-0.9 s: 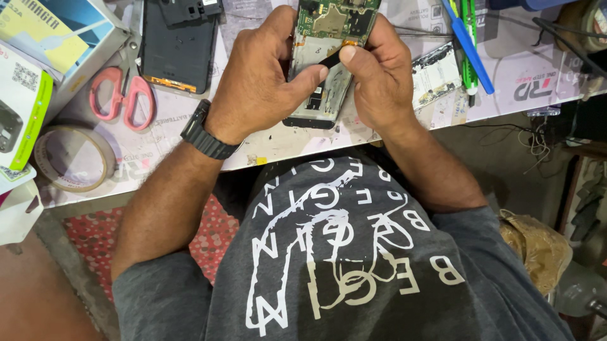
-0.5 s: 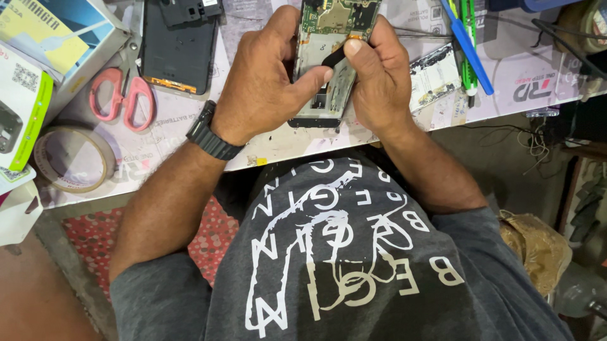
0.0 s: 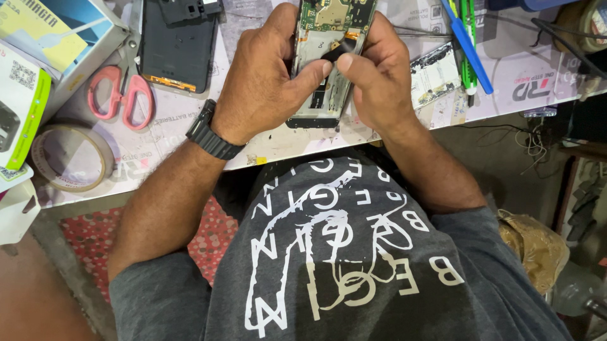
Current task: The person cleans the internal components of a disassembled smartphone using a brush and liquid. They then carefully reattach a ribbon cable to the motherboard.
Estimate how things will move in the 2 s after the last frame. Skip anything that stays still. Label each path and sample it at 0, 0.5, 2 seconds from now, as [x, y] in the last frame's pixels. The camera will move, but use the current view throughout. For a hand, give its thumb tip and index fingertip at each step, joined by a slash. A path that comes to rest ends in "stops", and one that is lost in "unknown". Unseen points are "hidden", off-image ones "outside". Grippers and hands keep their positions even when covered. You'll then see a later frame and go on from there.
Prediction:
left hand: [326, 61]/[310, 32] [326, 60]/[311, 34] [331, 57]/[322, 36]
right hand: [344, 58]/[337, 23] [343, 54]/[335, 28] [349, 43]/[336, 27]

